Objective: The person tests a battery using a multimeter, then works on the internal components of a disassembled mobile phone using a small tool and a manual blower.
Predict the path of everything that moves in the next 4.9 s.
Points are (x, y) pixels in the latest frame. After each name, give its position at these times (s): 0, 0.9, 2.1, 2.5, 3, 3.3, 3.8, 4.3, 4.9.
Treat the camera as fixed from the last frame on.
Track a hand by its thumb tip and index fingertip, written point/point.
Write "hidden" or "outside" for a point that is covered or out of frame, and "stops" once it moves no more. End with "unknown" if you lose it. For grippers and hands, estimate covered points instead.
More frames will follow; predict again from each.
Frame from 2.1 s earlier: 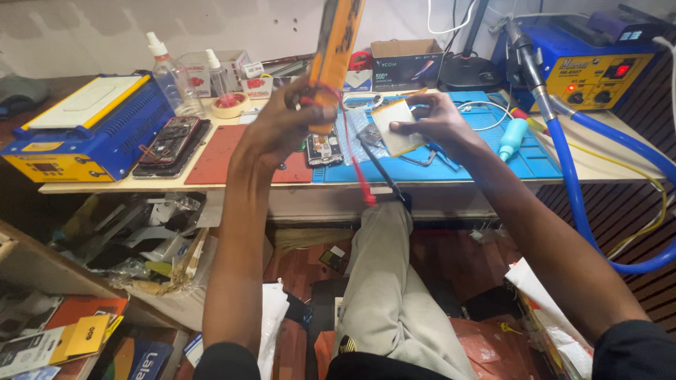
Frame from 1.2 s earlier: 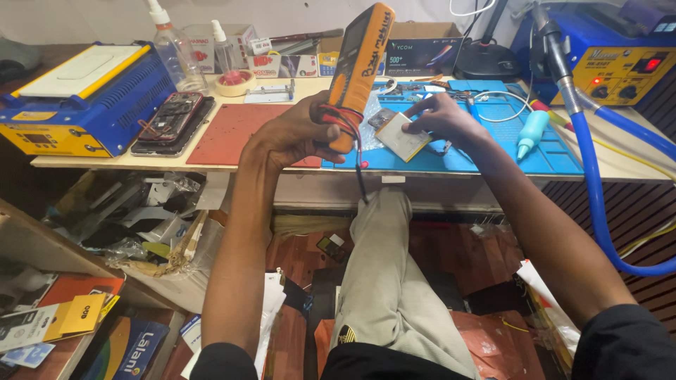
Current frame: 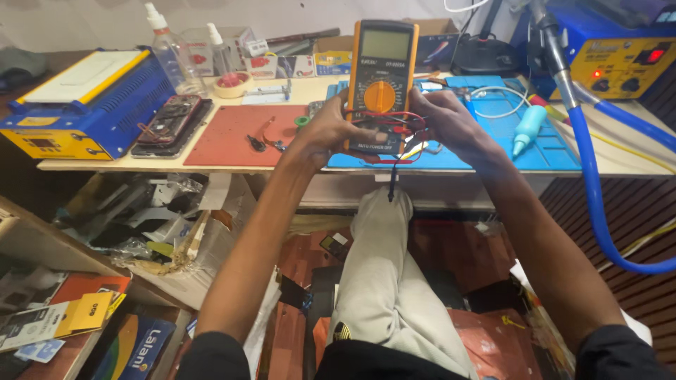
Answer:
orange digital multimeter: (381, 90) (372, 101) (364, 87) (358, 76) (365, 70) (363, 70) (360, 81) (366, 80) (339, 77)
red test probe with lead: (387, 161) (392, 173) (376, 174) (361, 176) (364, 179) (369, 188) (376, 189) (390, 247) (394, 253)
black test probe with lead: (393, 183) (396, 192) (373, 205) (355, 196) (372, 229) (355, 237) (356, 239) (353, 224) (353, 222)
left hand: (385, 139)/(379, 91) (363, 140)/(365, 110) (366, 130)/(355, 82) (342, 130)/(348, 76) (349, 154)/(353, 60) (333, 130)/(356, 80) (358, 99)/(355, 84) (349, 83)/(358, 70) (320, 70)/(354, 70)
right hand: (416, 90)/(397, 116) (405, 103)/(395, 123) (396, 110)/(371, 126) (377, 131)/(362, 134) (394, 106)/(378, 108) (408, 93)/(387, 97) (385, 119)/(381, 104) (381, 152)/(373, 142) (409, 171)/(392, 166)

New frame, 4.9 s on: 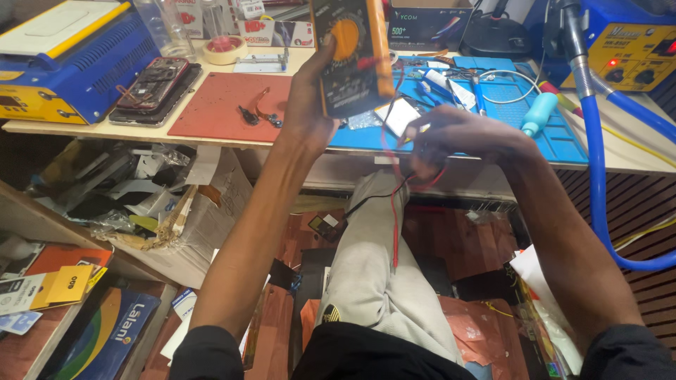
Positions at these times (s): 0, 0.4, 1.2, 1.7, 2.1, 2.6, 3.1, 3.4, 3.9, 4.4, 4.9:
orange digital multimeter: (351, 47) (365, 54) (355, 63) (374, 66) (376, 69) (378, 71) (340, 51) (385, 72) (388, 69) (385, 71) (369, 64)
red test probe with lead: (396, 243) (394, 243) (400, 246) (409, 247) (414, 249) (409, 246) (406, 245) stops
black test probe with lead: (355, 208) (351, 210) (357, 210) (363, 212) (370, 210) (361, 214) (360, 206) (355, 210) stops
left hand: (330, 39)/(367, 41) (352, 48)/(352, 22) (343, 61)/(344, 56) (334, 52)/(356, 59) (309, 50)/(349, 62) (326, 48)/(358, 62) (337, 82)/(317, 44) (371, 84)/(368, 62) (374, 82)/(364, 62) (376, 84)/(366, 60) (365, 62)/(356, 48)
right hand: (418, 158)/(400, 151) (409, 145)/(401, 147) (433, 109)/(421, 119) (422, 123)/(402, 119) (423, 124)/(406, 121) (419, 117)/(412, 124) (450, 147)/(431, 147) (405, 98)/(415, 91) (392, 114)/(392, 98) (392, 119)/(390, 101) (394, 111)/(411, 81)

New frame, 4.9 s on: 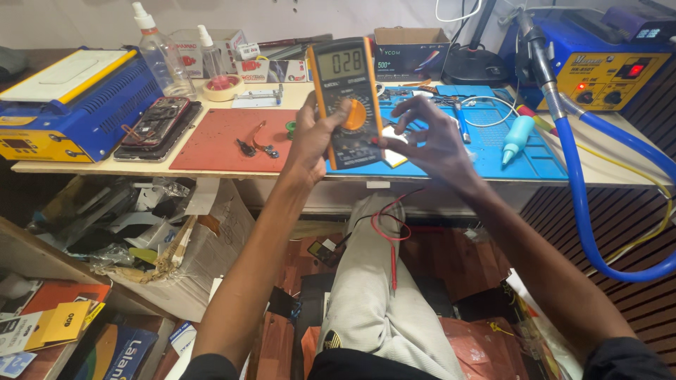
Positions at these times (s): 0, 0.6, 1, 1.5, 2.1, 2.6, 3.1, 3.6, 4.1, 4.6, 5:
orange digital multimeter: (348, 106) (329, 117) (335, 122) (340, 131) (324, 127) stops
red test probe with lead: (394, 268) (391, 267) (392, 268) (391, 269) (390, 266) (383, 271) (384, 272) (380, 236) (370, 212) (396, 217) (377, 209)
black test probe with lead: (344, 239) (341, 241) (344, 238) (343, 239) (342, 239) (351, 226) (357, 226) (370, 223) (369, 227) (394, 223) (383, 192)
left hand: (349, 99)/(341, 86) (331, 120)/(320, 97) (334, 122)/(311, 92) (338, 129)/(326, 106) (359, 122)/(359, 119) (406, 145)/(409, 161) (416, 168)/(420, 175) (362, 101)/(382, 102) (380, 114)/(399, 122) (409, 171)/(414, 138) (397, 150)/(404, 141)
right hand: (377, 141)/(391, 114) (395, 152)/(383, 154) (390, 152)/(380, 152) (394, 136)/(388, 147) (412, 177)/(411, 183) (413, 108)/(404, 109) (410, 109)/(398, 110) (403, 152)/(385, 159) (403, 126)/(396, 126) (408, 113)/(404, 116) (410, 106)/(398, 104)

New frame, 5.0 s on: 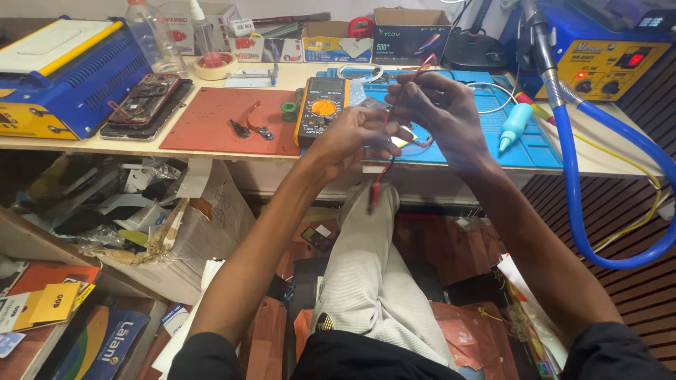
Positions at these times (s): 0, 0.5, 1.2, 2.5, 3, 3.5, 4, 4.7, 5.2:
flat white phone battery with yellow edges: (399, 136) (399, 136) (399, 136) (391, 122) (383, 103) (396, 137) (388, 136) stops
red test probe with lead: (375, 194) (408, 146) (425, 91) (346, 90) (347, 96) (370, 98) stops
black test probe with lead: (381, 177) (432, 165) (418, 96) (339, 88) (339, 93) (365, 100) stops
left hand: (396, 134)/(404, 125) (325, 69)/(319, 53) (411, 140)/(399, 92) (364, 89)/(357, 115) (372, 96)/(361, 119) (389, 119)/(375, 137) (387, 119)/(378, 124) stops
right hand: (412, 86)/(399, 85) (399, 160)/(392, 167) (409, 98)/(402, 87) (391, 133)/(403, 113) (388, 135)/(379, 122) (395, 112)/(396, 95) (411, 103)/(410, 87) (423, 89)/(411, 85) (413, 111)/(409, 98)

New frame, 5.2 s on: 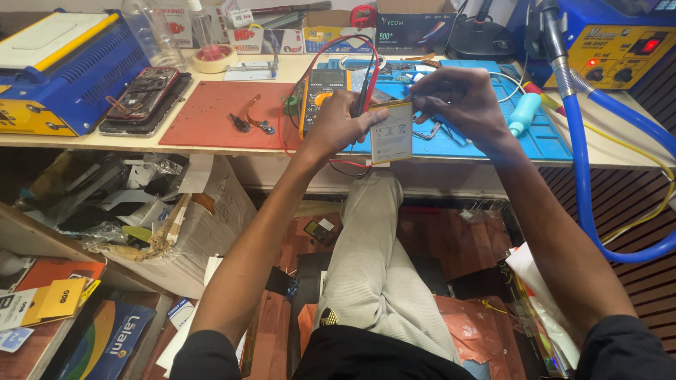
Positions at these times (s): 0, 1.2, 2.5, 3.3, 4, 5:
flat white phone battery with yellow edges: (391, 132) (392, 132) (395, 128) (398, 115) (393, 118) (388, 126)
red test probe with lead: (371, 89) (375, 90) (385, 91) (402, 92) (383, 87) (377, 85)
black test probe with lead: (363, 92) (367, 93) (373, 101) (392, 100) (372, 100) (368, 100)
right hand: (417, 102)/(412, 89) (425, 100)/(418, 89) (433, 100)/(427, 108) (420, 92)/(423, 100) (434, 79)/(421, 95) (410, 113)/(406, 101)

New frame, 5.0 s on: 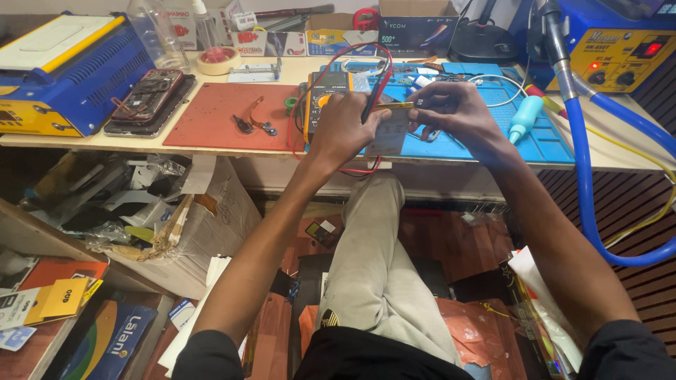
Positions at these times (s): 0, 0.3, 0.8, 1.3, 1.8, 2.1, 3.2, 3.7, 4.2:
flat white phone battery with yellow edges: (391, 129) (395, 111) (408, 104) (414, 112) (405, 115) (403, 124) (405, 134) stops
red test probe with lead: (380, 89) (357, 78) (389, 109) (412, 121) (355, 91) (369, 97) (375, 111) (366, 98) (354, 83)
black test probe with lead: (371, 103) (352, 87) (382, 112) (408, 132) (350, 93) (363, 101) (382, 110) (422, 93) (433, 91)
left hand: (388, 114)/(381, 109) (382, 96)/(373, 95) (401, 144)/(379, 100) (385, 124)/(399, 103) (382, 107)/(374, 94) (387, 117)/(382, 112) (391, 122)/(384, 122) (369, 108)/(360, 103) (367, 91)/(367, 94)
right hand: (412, 116)/(409, 105) (426, 98)/(424, 100) (438, 97)/(435, 100) (433, 97)/(429, 98) (419, 118)/(430, 116) (406, 118)/(422, 118) (392, 128)/(390, 115) (426, 100)/(430, 96) (428, 105)/(423, 105)

